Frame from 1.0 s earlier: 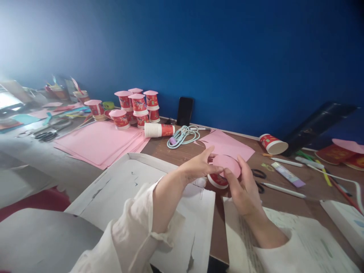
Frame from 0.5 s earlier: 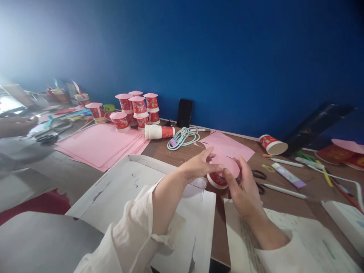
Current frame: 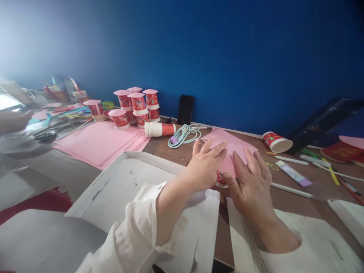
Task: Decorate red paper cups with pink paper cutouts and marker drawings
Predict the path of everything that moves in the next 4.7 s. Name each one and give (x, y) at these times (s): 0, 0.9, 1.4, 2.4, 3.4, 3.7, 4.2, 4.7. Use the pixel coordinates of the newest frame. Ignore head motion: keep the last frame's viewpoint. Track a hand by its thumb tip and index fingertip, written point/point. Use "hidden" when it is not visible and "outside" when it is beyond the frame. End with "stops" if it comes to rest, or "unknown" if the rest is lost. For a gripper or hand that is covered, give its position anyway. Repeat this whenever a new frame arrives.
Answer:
red paper cup with pink lid: (225, 170) (226, 170) (228, 170) (225, 170) (227, 169) (227, 169) (224, 170) (228, 160)
left hand: (219, 167)/(229, 152) (217, 167)/(230, 156) (216, 168)/(228, 149) (231, 169)/(217, 151) (221, 178)/(227, 152) (219, 174)/(227, 152) (221, 181)/(215, 144) (224, 169)/(221, 149)
right hand: (225, 172)/(233, 155) (223, 171)/(232, 155) (223, 173)/(245, 150) (234, 167)/(238, 154) (221, 179)/(238, 154) (221, 177)/(236, 155) (260, 165)/(263, 149) (268, 163)/(259, 155)

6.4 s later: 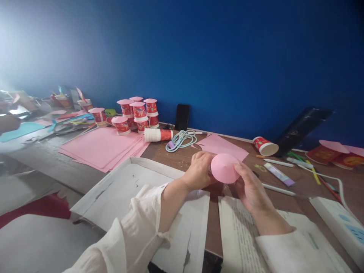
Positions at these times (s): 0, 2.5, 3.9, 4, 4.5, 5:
red paper cup with pink lid: (224, 169) hidden (132, 128) stops
right hand: (234, 164)/(231, 156) (237, 164)/(231, 159) (228, 163)/(228, 162) (221, 157)/(219, 155) (210, 150)/(212, 148) (239, 148)/(237, 147)

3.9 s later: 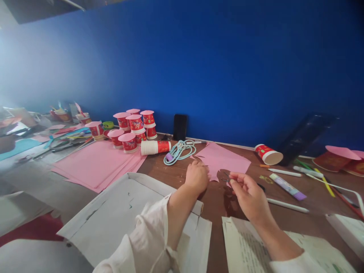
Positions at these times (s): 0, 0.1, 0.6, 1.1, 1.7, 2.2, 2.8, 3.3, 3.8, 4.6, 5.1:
pink paper sheet with cut edges: (224, 159) (224, 159) (222, 153) (221, 159) (220, 157) (209, 165) (212, 165) (215, 165) (215, 166) (219, 171) (226, 171)
black-handled scissors: (247, 190) (247, 190) (247, 190) (247, 190) (247, 190) (247, 190) (243, 192) (249, 180) (237, 180) (228, 185) (235, 178)
left hand: (209, 174)/(208, 174) (210, 175)/(208, 175) (213, 175)/(208, 173) (215, 175)/(208, 173) (200, 163)/(196, 159) (196, 161)/(198, 163) (191, 158)/(195, 164) (198, 160)/(201, 161) (205, 161)/(209, 161) (212, 164)/(213, 158) (201, 156)/(200, 153)
right hand: (230, 177)/(229, 175) (222, 169)/(220, 167) (210, 161)/(212, 158) (240, 158)/(238, 156) (207, 165)/(209, 167) (237, 176)/(235, 177) (248, 198)/(245, 191) (245, 185)/(241, 176) (234, 181)/(226, 173) (224, 185)/(217, 180) (230, 177)/(225, 171)

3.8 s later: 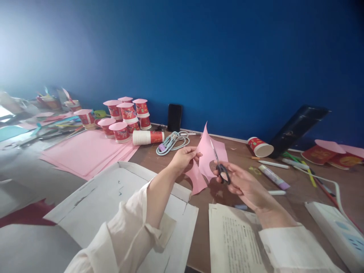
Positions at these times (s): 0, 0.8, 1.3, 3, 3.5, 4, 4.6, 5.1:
pink paper sheet with cut edges: (206, 157) (209, 161) (216, 162) (216, 162) (216, 162) (217, 158) (214, 155) (221, 161)
black-handled scissors: (220, 166) (213, 171) (221, 165) (233, 166) (239, 167) (240, 169) (232, 178) (217, 175)
left hand: (197, 152)/(201, 152) (203, 155)/(205, 149) (193, 147)/(193, 144) unknown
right hand: (222, 171)/(216, 163) (213, 174)/(207, 170) (220, 167)/(216, 162) (227, 162)/(223, 165) (237, 168)/(237, 166) (233, 167)/(233, 166) (230, 174)/(220, 176) (217, 171)/(207, 176)

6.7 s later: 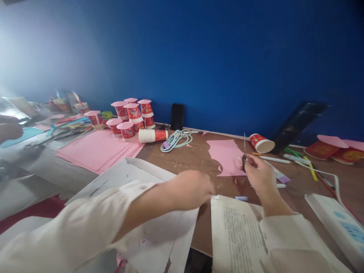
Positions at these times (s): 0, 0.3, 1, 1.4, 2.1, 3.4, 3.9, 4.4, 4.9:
pink paper sheet with cut edges: (227, 156) (228, 154) (209, 145) (207, 142) (207, 148) (216, 161) (216, 165) stops
black-handled scissors: (245, 156) (250, 153) (240, 165) (241, 168) stops
purple and white glue tube: (279, 175) (279, 175) (279, 175) (279, 175) (279, 175) hidden (271, 168) (275, 161) (271, 162)
left hand: (206, 194)/(206, 203) (229, 185)/(229, 181) (198, 154)/(199, 155) (192, 149)/(194, 148) (195, 151)/(198, 151) (202, 172)/(207, 173) (202, 173)/(205, 172) (198, 161)/(202, 161) (194, 160)/(199, 160)

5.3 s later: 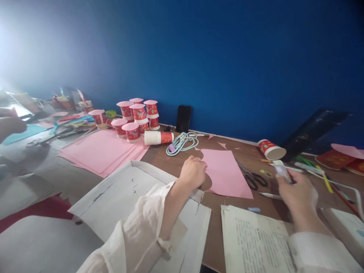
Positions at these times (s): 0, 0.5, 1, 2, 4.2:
purple and white glue tube: (283, 171) (281, 171) (279, 173) (278, 175) (278, 178)

